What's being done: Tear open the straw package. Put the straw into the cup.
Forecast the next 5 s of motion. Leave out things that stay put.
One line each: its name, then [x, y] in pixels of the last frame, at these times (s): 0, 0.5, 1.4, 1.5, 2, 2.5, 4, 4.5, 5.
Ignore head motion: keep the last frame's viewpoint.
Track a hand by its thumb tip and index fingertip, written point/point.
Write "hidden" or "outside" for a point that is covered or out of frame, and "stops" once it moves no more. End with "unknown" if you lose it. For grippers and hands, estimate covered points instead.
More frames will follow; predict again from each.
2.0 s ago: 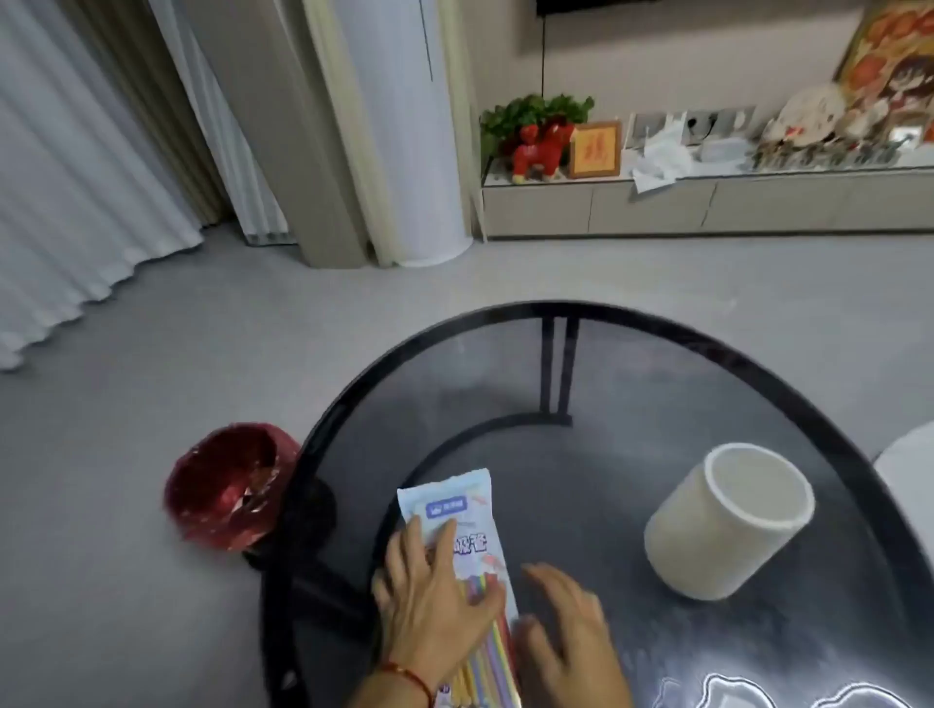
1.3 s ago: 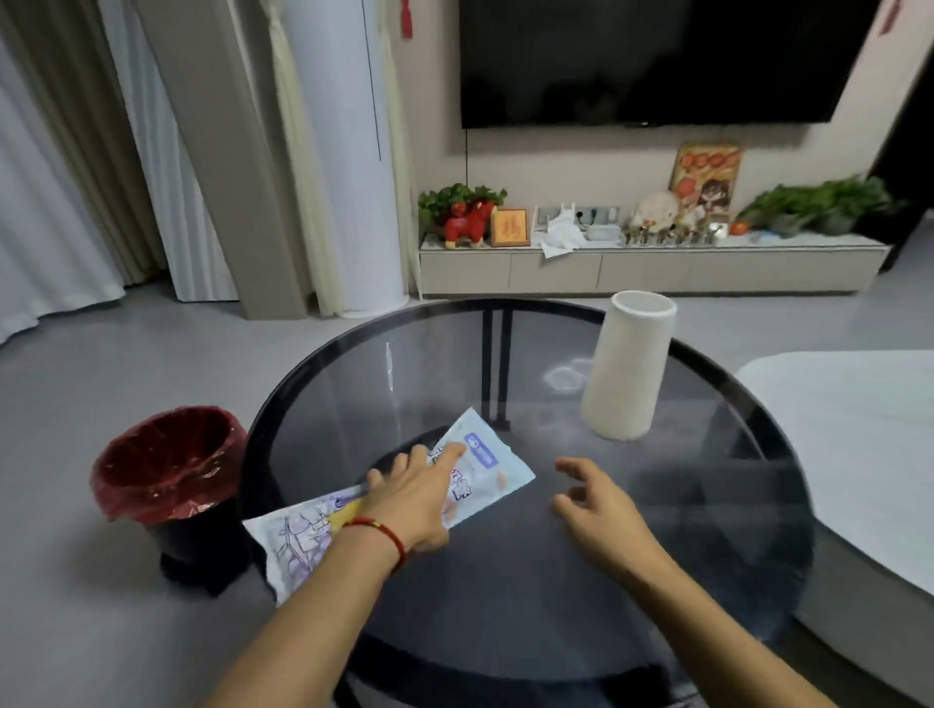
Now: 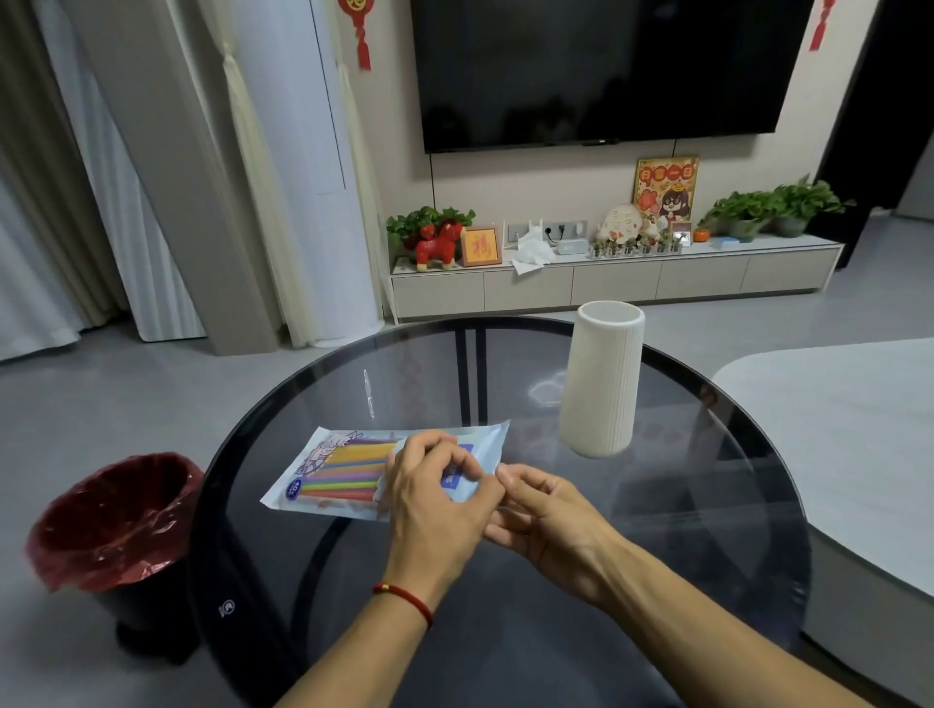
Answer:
light blue plastic straw package: [382, 472] [377, 480] [377, 495] [372, 500] [377, 507] [340, 516] [320, 543] [314, 550] [306, 553]
bunch of blue, red and green straws: hidden hidden hidden hidden hidden hidden [489, 498] [510, 496] [596, 451]
left hand: [499, 475]/[478, 478] [483, 484]/[472, 494] [475, 507]/[478, 501] [462, 495]/[464, 490] [481, 595]/[488, 443] [440, 544]/[448, 468] [487, 518]/[483, 491] [480, 511]/[469, 508] [482, 519]/[472, 510]
right hand: [486, 468]/[472, 477] [487, 481]/[473, 494] [479, 504]/[504, 515] [484, 512]/[510, 522] [510, 507]/[527, 515] [505, 457]/[520, 463] [521, 481]/[531, 480] [514, 457]/[523, 469] [526, 457]/[523, 473]

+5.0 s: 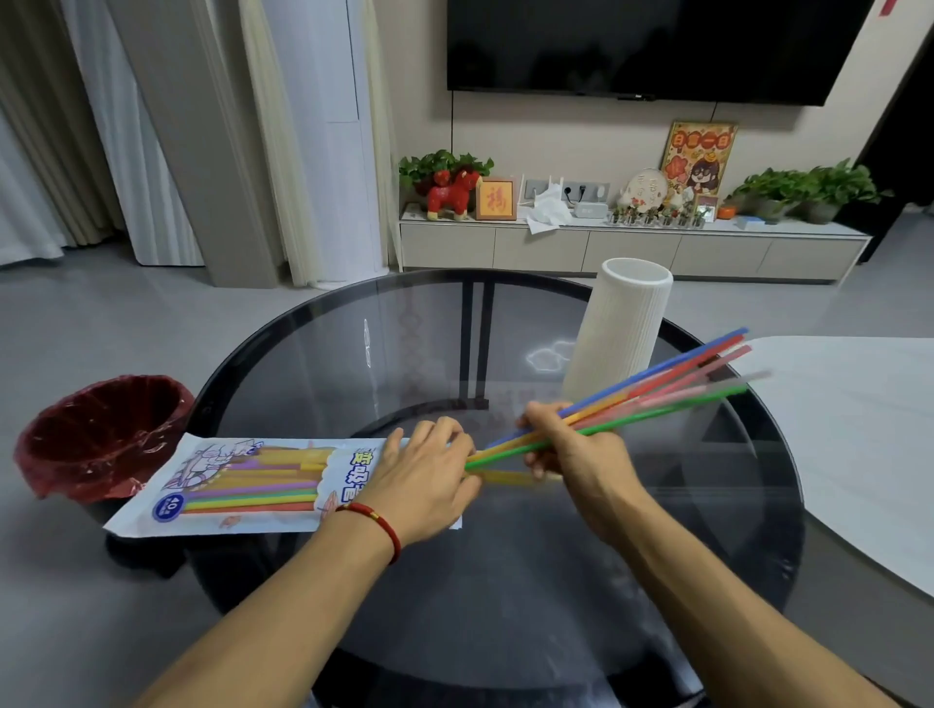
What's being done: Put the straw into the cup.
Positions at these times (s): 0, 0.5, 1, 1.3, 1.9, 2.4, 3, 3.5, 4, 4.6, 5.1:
light blue plastic straw package: [296, 485] [294, 492] [292, 491] [308, 492] [303, 494] [300, 493] [304, 493] [323, 475] [325, 479] [291, 483] [291, 479]
bunch of blue, red and green straws: [601, 413] [680, 283] [637, 370] [655, 384] [840, 147] [666, 191] [648, 232] stops
bunch of yellow and purple straws: hidden hidden hidden hidden hidden hidden hidden [487, 466] [488, 475] [474, 458] [510, 433]
left hand: [477, 469]/[467, 460] [491, 490]/[481, 472] [492, 488]/[483, 470] [505, 488]/[502, 465] [505, 451]/[506, 418] [500, 450]/[505, 415] [495, 558]/[476, 419] [492, 521]/[479, 396] [495, 528]/[476, 387] [479, 522]/[457, 429] [468, 451]/[461, 452]
right hand: [529, 412]/[524, 428] [620, 330]/[627, 350] [586, 411]/[594, 433] [595, 427]/[597, 447] [682, 232]/[667, 250] [612, 244]/[615, 252] [688, 235]/[687, 224] [490, 452]/[497, 455] [484, 449]/[494, 464] [541, 451]/[565, 475] [683, 430]/[598, 439]

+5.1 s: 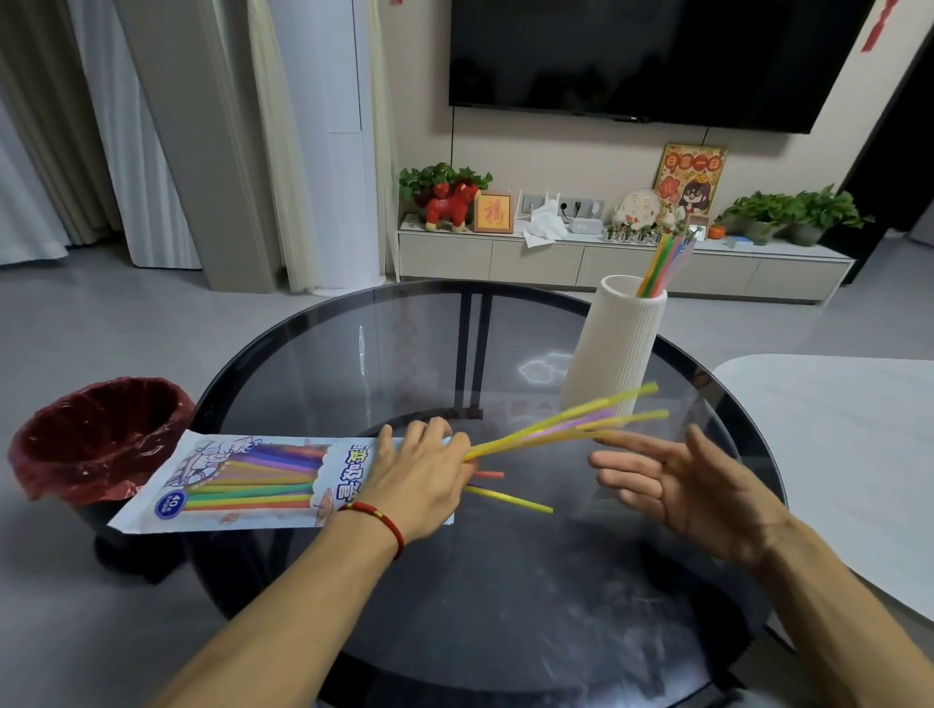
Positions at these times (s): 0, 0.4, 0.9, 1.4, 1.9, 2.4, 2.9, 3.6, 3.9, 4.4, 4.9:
light blue plastic straw package: [296, 482] [308, 483] [306, 479] [308, 480] [334, 486] [332, 477] [327, 474] [327, 474] [330, 477] [347, 475] [299, 480]
bunch of yellow and purple straws: [511, 441] [577, 433] [705, 375] [647, 384] [784, 362] [816, 183] [712, 177] [656, 272] stops
bunch of pink, purple and yellow straws: hidden hidden hidden hidden hidden hidden hidden hidden [508, 494] [497, 489] [492, 480]
left hand: [469, 457]/[461, 459] [482, 467]/[474, 465] [485, 487]/[474, 483] [493, 492]/[485, 490] [512, 468]/[519, 431] [514, 469]/[520, 414] [511, 473]/[517, 413] [518, 541]/[499, 429] [485, 572]/[485, 429] [502, 539]/[490, 411] [457, 523]/[460, 422]
right hand: [677, 441]/[595, 448] [530, 428]/[526, 441] [617, 371]/[603, 399] [592, 414]/[601, 434] [683, 344]/[656, 366] [698, 223]/[677, 250] [636, 243]/[644, 276] [702, 184]/[689, 202] [526, 504]/[533, 459] [488, 490]/[500, 479] [547, 489]/[572, 492]

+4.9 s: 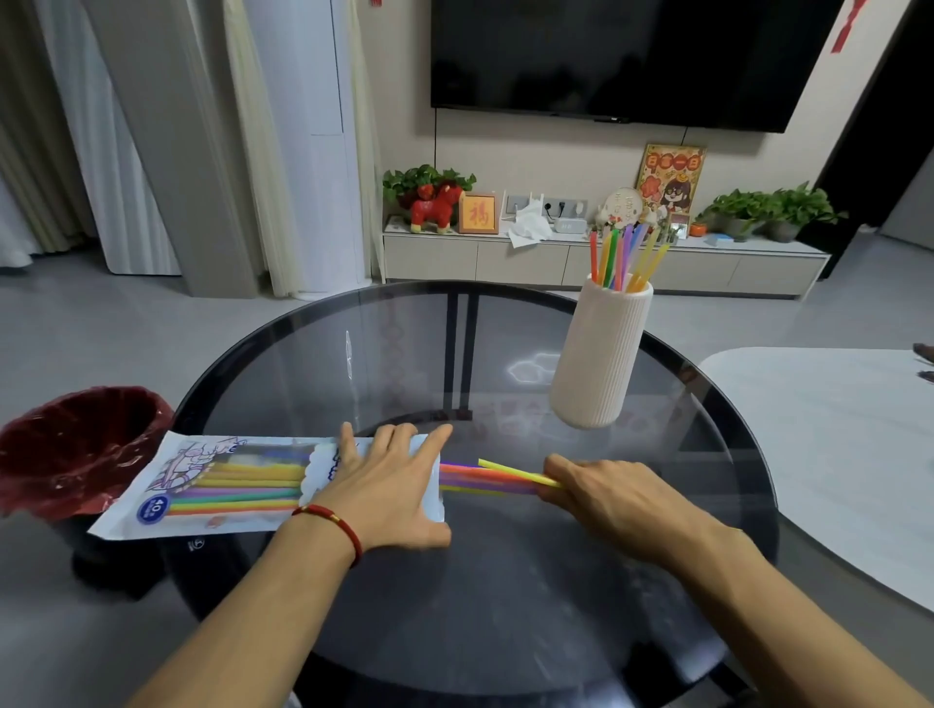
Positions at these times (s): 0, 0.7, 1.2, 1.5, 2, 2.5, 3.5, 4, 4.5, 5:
light blue plastic straw package: [280, 485] [291, 487] [291, 487] [281, 497] [281, 506] [282, 505] [303, 498] stops
bunch of pink, purple and yellow straws: [482, 479] [532, 488] [571, 450] [586, 427] [658, 357] [604, 360] [578, 357] [600, 356] [587, 374] [881, 254]
left hand: [447, 524]/[448, 421] [533, 485]/[509, 481] [524, 457]/[539, 403] [503, 467]/[486, 442] [530, 500]/[507, 429] [526, 486]/[507, 429] [634, 338]/[611, 352] [586, 400]/[588, 383] [587, 416]/[588, 413] [645, 331]/[578, 256]
right hand: [537, 486]/[562, 488] [535, 485]/[548, 453] [537, 416]/[536, 452] [586, 391]/[597, 423] [619, 332]/[610, 361] [571, 379]/[584, 404] [534, 445]/[543, 419] [572, 362]/[586, 356] [561, 386]/[572, 397] [834, 234]/[798, 260]

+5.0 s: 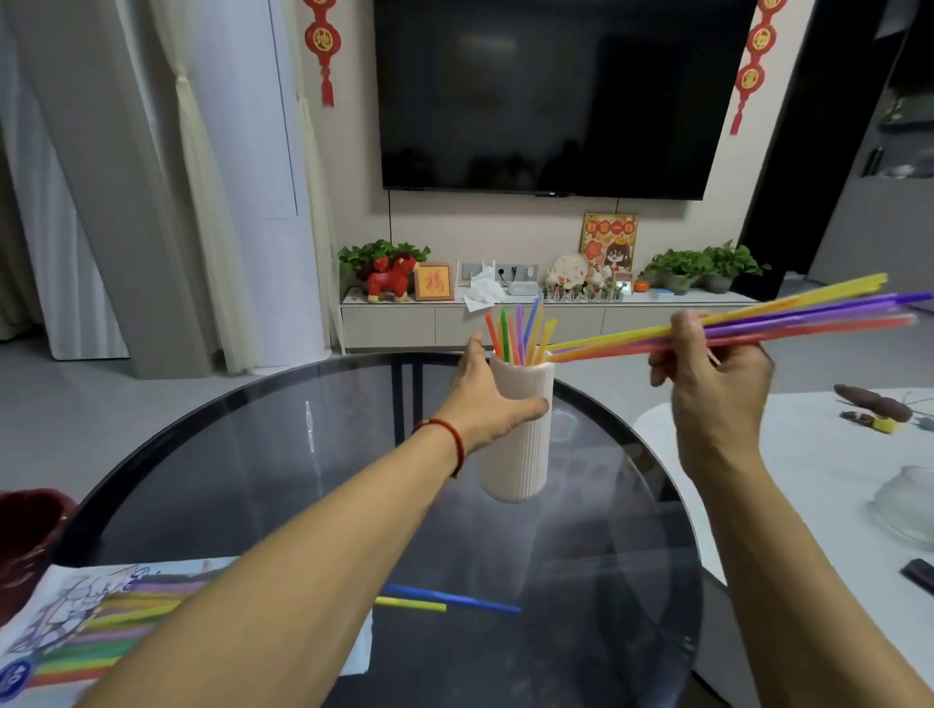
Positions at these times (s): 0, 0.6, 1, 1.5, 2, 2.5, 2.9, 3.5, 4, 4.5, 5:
light blue plastic straw package: [146, 628] [146, 628] [146, 628] [146, 628] [206, 613] [222, 537] [207, 556] [223, 563] [191, 603] [183, 615] [179, 637]
bunch of pink, purple and yellow straws: [730, 326] [537, 313] [536, 341] [536, 341] hidden hidden hidden hidden hidden hidden hidden
bunch of blue, purple and yellow straws: hidden hidden hidden hidden [430, 590] [436, 595] [423, 589] [434, 593] [405, 556] [432, 549] [473, 539]
left hand: [547, 403]/[484, 332] [557, 381]/[518, 351] [491, 456]/[446, 369] [349, 677]/[378, 505] [352, 652]/[401, 527] [328, 601]/[416, 491] [317, 612]/[397, 491] [329, 625]/[415, 499] [312, 633]/[382, 500] [428, 579]/[416, 546] [423, 576]/[413, 572]
right hand: [686, 310]/[665, 332] [515, 323]/[533, 337] [537, 321]/[554, 251] [442, 489]/[442, 482] [437, 590]/[445, 592] [425, 576]/[410, 573] [429, 564]/[423, 573] [419, 565]/[403, 561] [471, 538]/[467, 535] [509, 524]/[505, 521] [422, 531]/[425, 550]

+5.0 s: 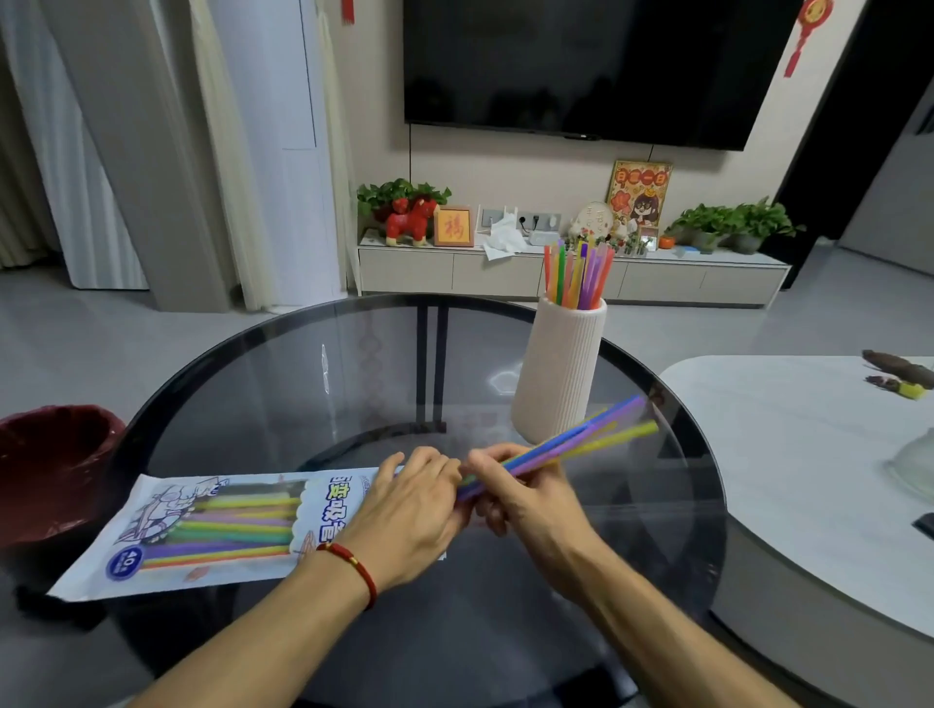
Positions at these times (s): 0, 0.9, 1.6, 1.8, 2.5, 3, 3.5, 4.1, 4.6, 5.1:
light blue plastic straw package: [263, 528] [235, 536] [232, 542] [232, 541] [236, 540] [235, 540] [244, 535] [286, 431] [301, 499] [273, 498]
bunch of blue, purple and yellow straws: [518, 466] [561, 395] [728, 221] [678, 189] [585, 277] [581, 283] hidden hidden hidden hidden
bunch of yellow, green and pink straws: hidden hidden hidden hidden hidden hidden hidden [296, 448] [339, 508] [405, 475]
left hand: [468, 497]/[457, 493] [464, 495]/[458, 498] [457, 467]/[465, 446] [456, 466]/[464, 445] [452, 467]/[461, 432] [468, 501]/[459, 425] [402, 585]/[423, 435] [405, 515]/[471, 435] [399, 540]/[446, 447] [370, 538]/[426, 422]
right hand: [473, 455]/[472, 473] [526, 415]/[541, 431] [643, 230]/[630, 258] [616, 226]/[611, 254] [565, 222]/[608, 220] [588, 204]/[581, 222] [490, 533]/[499, 501] [472, 466]/[450, 502] [472, 465]/[467, 484] [501, 447]/[495, 456]

